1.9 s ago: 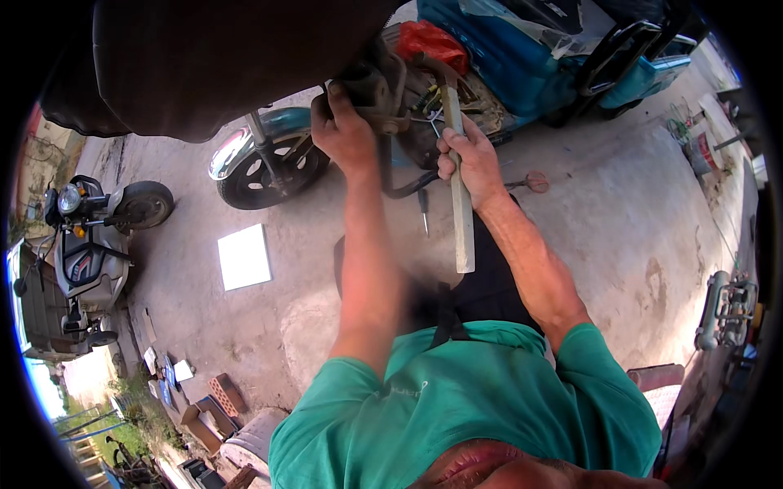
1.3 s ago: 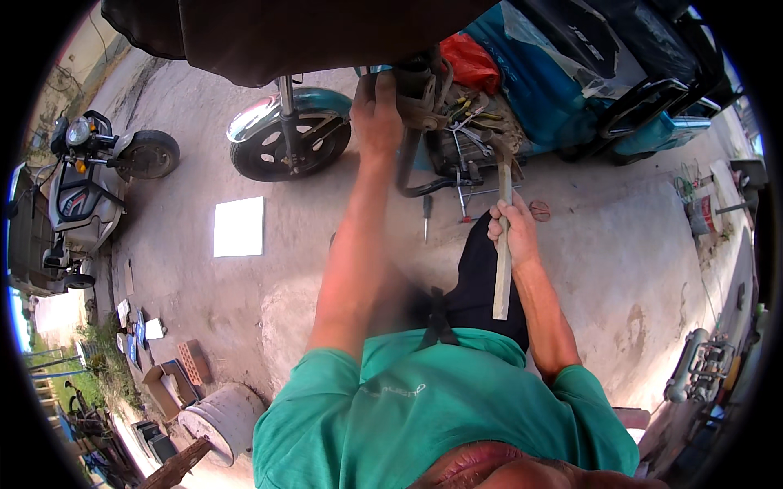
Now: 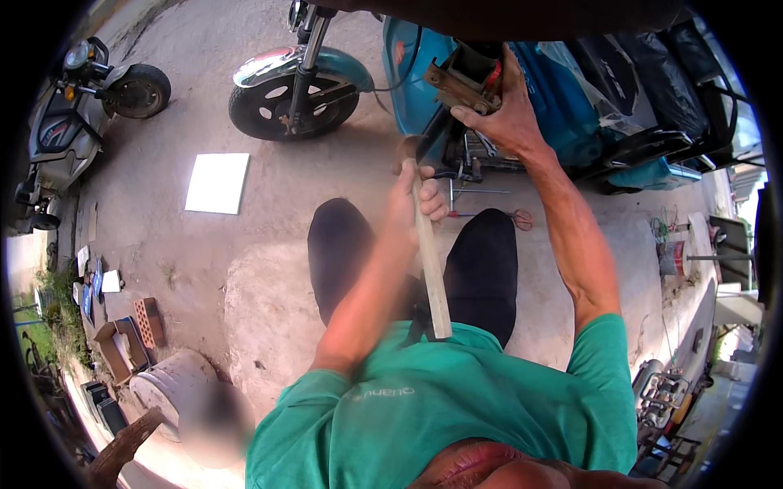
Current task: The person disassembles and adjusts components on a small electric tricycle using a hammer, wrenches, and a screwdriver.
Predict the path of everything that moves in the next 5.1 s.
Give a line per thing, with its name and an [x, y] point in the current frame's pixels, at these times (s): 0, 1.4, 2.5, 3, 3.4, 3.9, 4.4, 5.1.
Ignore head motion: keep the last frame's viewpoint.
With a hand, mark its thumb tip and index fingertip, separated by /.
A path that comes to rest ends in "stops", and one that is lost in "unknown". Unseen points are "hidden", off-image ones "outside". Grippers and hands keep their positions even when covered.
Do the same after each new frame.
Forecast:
claw hammer with pale wooden handle: [425, 230] [448, 215] [368, 128] [375, 76] [372, 75] [364, 84] [371, 269] [442, 221]
left hand: [402, 163]/[429, 168] [423, 141]/[448, 156] [388, 135]/[378, 128] [381, 86]/[370, 70] [377, 87]/[369, 69] [377, 101]/[369, 75] [358, 194]/[372, 204] [418, 154]/[443, 172]

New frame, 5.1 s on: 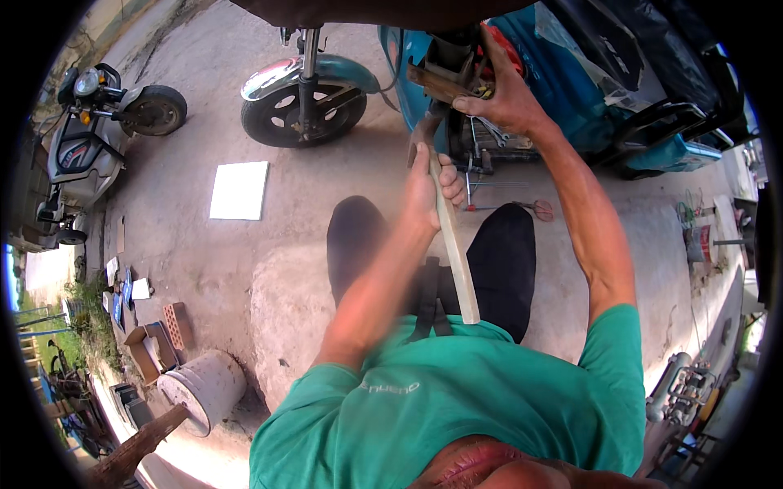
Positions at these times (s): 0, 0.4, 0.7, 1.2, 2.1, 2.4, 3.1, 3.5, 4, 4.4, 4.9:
claw hammer with pale wooden handle: [445, 214] [450, 212] [430, 232] [406, 261] [419, 225] [443, 227] [508, 177] [486, 133] stops
left hand: [417, 149]/[442, 165] [425, 140]/[451, 158] [412, 165]/[434, 183] [392, 208]/[405, 219] [401, 193]/[405, 190] [452, 189]/[455, 187] [428, 113]/[388, 52] [440, 114]/[387, 55] [444, 112]/[387, 56] [438, 110]/[387, 57] [437, 108]/[393, 56]
right hand: [452, 107]/[482, 27] [450, 105]/[482, 26] [448, 108]/[479, 26] [428, 77]/[461, 29] [443, 214]/[468, 152] [444, 240]/[462, 185] [515, 147]/[492, 144] [494, 101]/[477, 110] [500, 96]/[487, 107] [493, 98]/[482, 105] [487, 94]/[480, 106]

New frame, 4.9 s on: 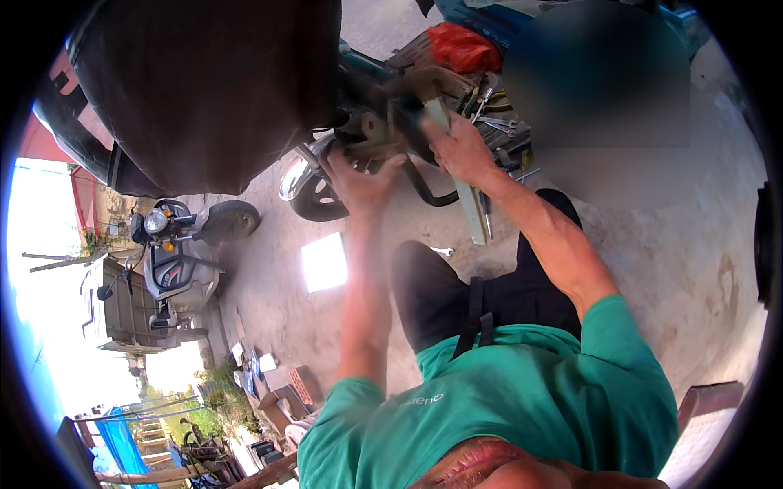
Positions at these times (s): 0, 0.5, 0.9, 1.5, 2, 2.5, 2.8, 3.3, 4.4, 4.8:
claw hammer with pale wooden handle: [450, 149] [479, 244] [484, 271] [432, 279] [342, 282] [274, 202] [282, 190] [279, 186] [307, 183] [309, 180]
left hand: [400, 156]/[338, 138] [402, 156]/[346, 136] [342, 145]/[357, 136] [405, 232]/[417, 234] [359, 226]/[369, 220] [313, 185]/[298, 166] [318, 177]/[305, 161] [323, 174]/[313, 159] [320, 183]/[304, 181] [321, 181]/[306, 181]
right hand: [425, 120]/[431, 132] [482, 200]/[484, 206] [485, 240]/[487, 246] [448, 261]/[446, 245] [406, 172]/[425, 101] [385, 150]/[393, 81] [386, 148]/[391, 84] [388, 150]/[400, 78] [373, 155]/[382, 79] [372, 158]/[382, 78]

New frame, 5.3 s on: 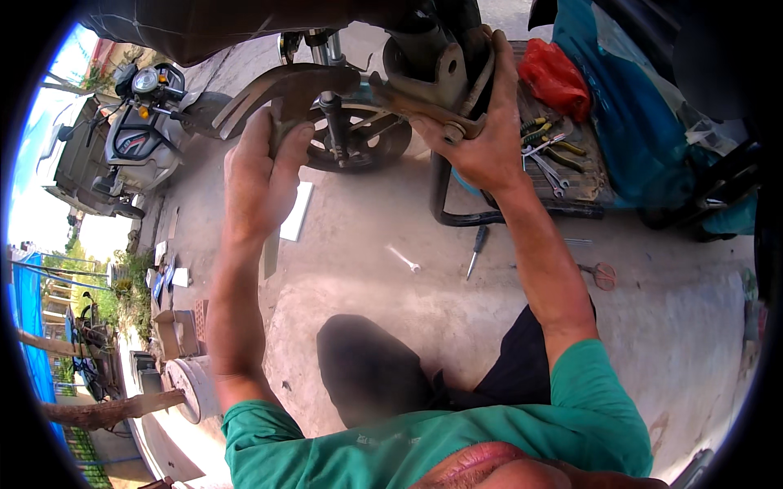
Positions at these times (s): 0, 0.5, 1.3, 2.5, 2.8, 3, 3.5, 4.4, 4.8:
claw hammer with pale wooden handle: [283, 125] [371, 306] [380, 317] [382, 308] stops
silver open-end wrench: [404, 258] [404, 258] [404, 258] [398, 264] [375, 198] [376, 174] [401, 141] [363, 116] [313, 99]
left hand: [305, 132]/[296, 124] [381, 306]/[379, 310] [387, 306]/[383, 303] [402, 268]/[400, 265] [379, 196]/[382, 201] [373, 182]/[382, 190] [396, 147]/[414, 156] [358, 122]/[356, 122] [279, 88]/[251, 76]
right hand: [415, 122]/[500, 32] [419, 121]/[499, 32] [418, 116]/[461, 34] [434, 117]/[510, 35] [431, 118]/[510, 37] [427, 118]/[504, 37] [425, 118]/[507, 37] [421, 123]/[504, 39] [407, 123]/[491, 35]

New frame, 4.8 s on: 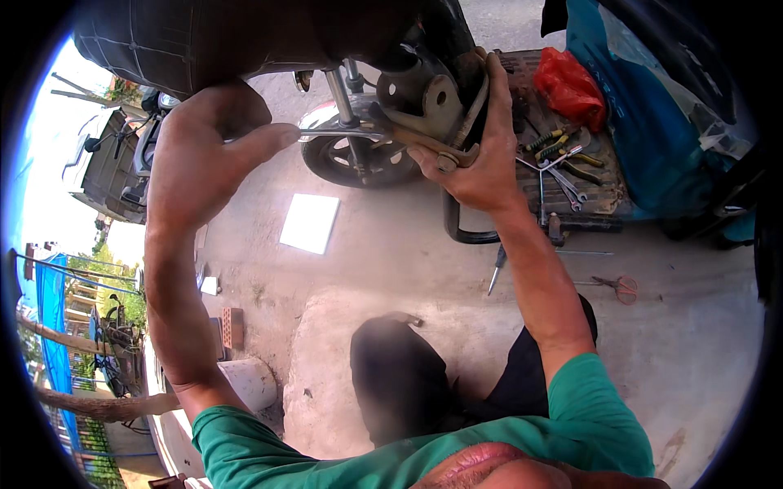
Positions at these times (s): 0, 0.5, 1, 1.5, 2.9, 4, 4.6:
silver open-end wrench: [321, 132] [418, 194] [364, 170] [259, 133] [304, 118] [420, 189] [346, 132]
left hand: [287, 126]/[262, 112] [450, 259]/[451, 247] [381, 202]/[364, 185] [212, 139]/[207, 125] [265, 108]/[264, 98] [459, 246]/[437, 211] [362, 152]/[352, 138]
right hand: [414, 148]/[489, 55] [411, 153]/[489, 51] [409, 157]/[483, 54] [398, 161]/[483, 56] [410, 152]/[487, 51] [415, 153]/[489, 51] [426, 159]/[482, 48]

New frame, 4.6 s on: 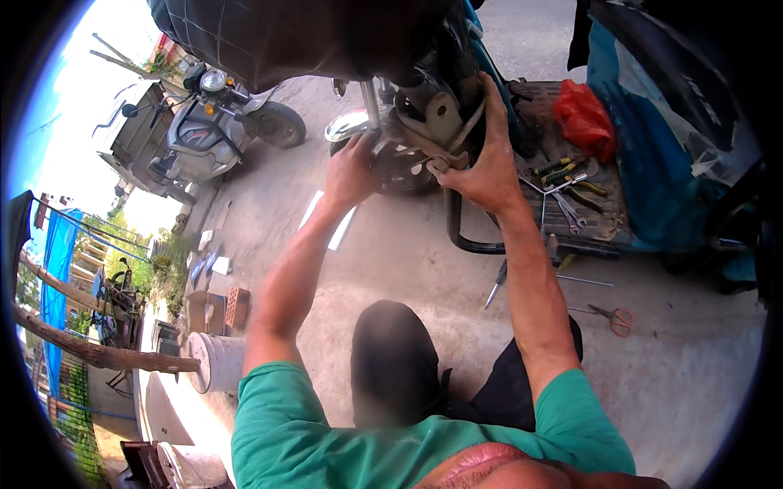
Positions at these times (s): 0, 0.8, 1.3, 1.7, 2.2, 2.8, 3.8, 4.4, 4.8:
silver open-end wrench: [371, 137] [383, 189] [436, 208] [441, 194] [421, 178] [406, 150] [361, 156] [382, 167] [463, 205]
left hand: [382, 156]/[375, 143] [362, 208]/[369, 224] [426, 223]/[438, 236] [432, 203]/[445, 214] [417, 185]/[417, 188] [407, 168]/[390, 125] [317, 163]/[333, 162] [312, 172]/[333, 136] [478, 300]/[516, 282]
right hand: [431, 165]/[485, 76] [452, 172]/[487, 78] [459, 168]/[491, 79] [458, 171]/[488, 79] [458, 168]/[489, 81] [467, 155]/[484, 83] [466, 139]/[484, 104] [464, 139]/[479, 105] [475, 136]/[478, 104]

